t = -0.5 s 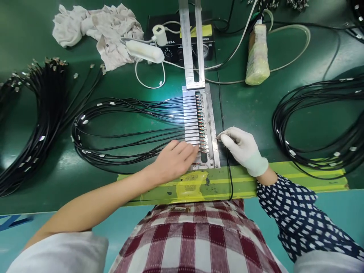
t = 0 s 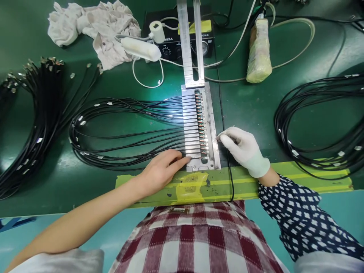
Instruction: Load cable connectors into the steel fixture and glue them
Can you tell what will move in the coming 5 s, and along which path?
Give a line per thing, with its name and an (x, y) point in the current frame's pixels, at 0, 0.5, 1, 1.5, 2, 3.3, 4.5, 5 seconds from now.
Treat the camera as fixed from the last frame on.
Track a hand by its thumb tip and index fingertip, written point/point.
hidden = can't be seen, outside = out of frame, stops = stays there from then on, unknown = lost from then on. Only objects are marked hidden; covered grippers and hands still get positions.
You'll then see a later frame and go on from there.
glue syringe with white label and green cap: (261, 21) (261, 21) (261, 21) (261, 21) (261, 21) outside (296, 99) outside
tape-wrapped cardboard sleeve: (259, 54) (259, 54) (259, 54) (259, 54) (259, 54) (293, 83) (204, 162) (234, 97)
left hand: (177, 163)/(189, 159) (178, 159)/(192, 157) (181, 157)/(194, 157) (189, 160)/(199, 156) (194, 160)/(205, 157) (206, 123)/(202, 94) (185, 193)/(205, 170) (234, 118)/(239, 85)
right hand: (221, 135)/(220, 142) (221, 136)/(221, 143) (220, 135)/(220, 143) (221, 135)/(221, 143) (222, 135)/(220, 141) (324, 61)/(311, 38) (289, 98)/(244, 102) outside/(314, 85)

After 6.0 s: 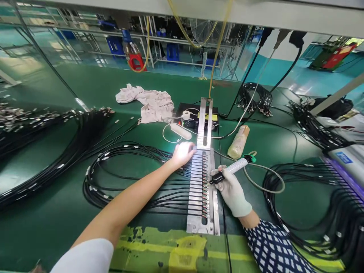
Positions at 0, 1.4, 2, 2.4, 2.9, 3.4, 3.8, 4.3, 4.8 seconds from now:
glue syringe with white label and green cap: (233, 168) (235, 169) (235, 168) (235, 168) (236, 169) (236, 169) (237, 169) (236, 169) (238, 173)
left hand: (196, 150)/(195, 149) (191, 154)/(190, 154) stops
right hand: (224, 170)/(220, 171) (211, 165)/(211, 160) (213, 165)/(212, 161) (212, 165)/(212, 159) (213, 167)/(213, 162) (212, 166)/(212, 162) (212, 166)/(213, 163) (212, 165)/(212, 162) (214, 170)/(214, 166)

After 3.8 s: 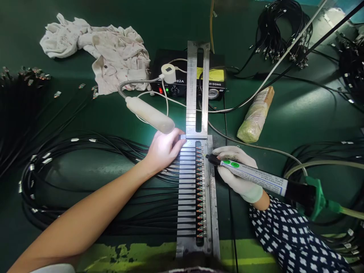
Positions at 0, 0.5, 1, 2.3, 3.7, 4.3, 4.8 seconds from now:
glue syringe with white label and green cap: (266, 181) (264, 180) (267, 191) (264, 186) (267, 196) (285, 212) (269, 207)
right hand: (217, 164)/(218, 161) (216, 162)/(217, 158) (220, 170)/(220, 166) (218, 168)/(219, 163) (218, 175)/(219, 171) (225, 180)/(226, 174) (217, 182)/(219, 176)

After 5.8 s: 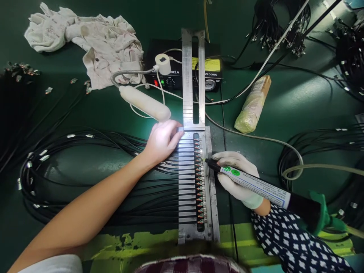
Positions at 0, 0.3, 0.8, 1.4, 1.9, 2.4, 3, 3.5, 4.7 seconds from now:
glue syringe with white label and green cap: (267, 190) (266, 189) (277, 207) (266, 198) (268, 198) (268, 197) (266, 195) (268, 205) (269, 203)
right hand: (217, 171)/(218, 167) (216, 170)/(218, 165) (221, 180)/(222, 174) (215, 177)/(217, 170) (216, 179)/(218, 172) (217, 177)/(218, 171) (216, 175)/(218, 168) (217, 183)/(218, 176) (216, 182)/(218, 175)

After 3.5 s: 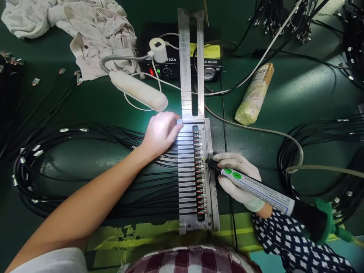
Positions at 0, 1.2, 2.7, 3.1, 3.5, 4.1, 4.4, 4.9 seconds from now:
glue syringe with white label and green cap: (270, 196) (271, 193) (290, 218) (272, 205) (274, 206) (275, 206) (273, 203) (285, 219)
right hand: (217, 175)/(219, 168) (217, 174)/(219, 167) (224, 184)/(226, 177) (218, 181)/(218, 174) (218, 183)/(219, 175) (218, 184)/(220, 175) (217, 181)/(219, 174) (222, 188)/(225, 179)

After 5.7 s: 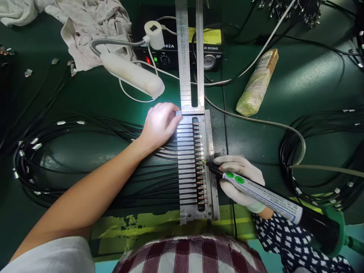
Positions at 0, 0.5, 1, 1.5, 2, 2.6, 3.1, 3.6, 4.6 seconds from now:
glue syringe with white label and green cap: (275, 202) (276, 202) (274, 200) (278, 215) (276, 210) (278, 211) (276, 209) (281, 225) (281, 221)
right hand: (219, 180)/(220, 172) (219, 181)/(220, 172) (218, 178)/(219, 169) (220, 188)/(221, 179) (219, 184)/(220, 176) (220, 187)/(221, 177) (219, 184)/(220, 176) (222, 195)/(222, 185) (221, 193)/(221, 184)

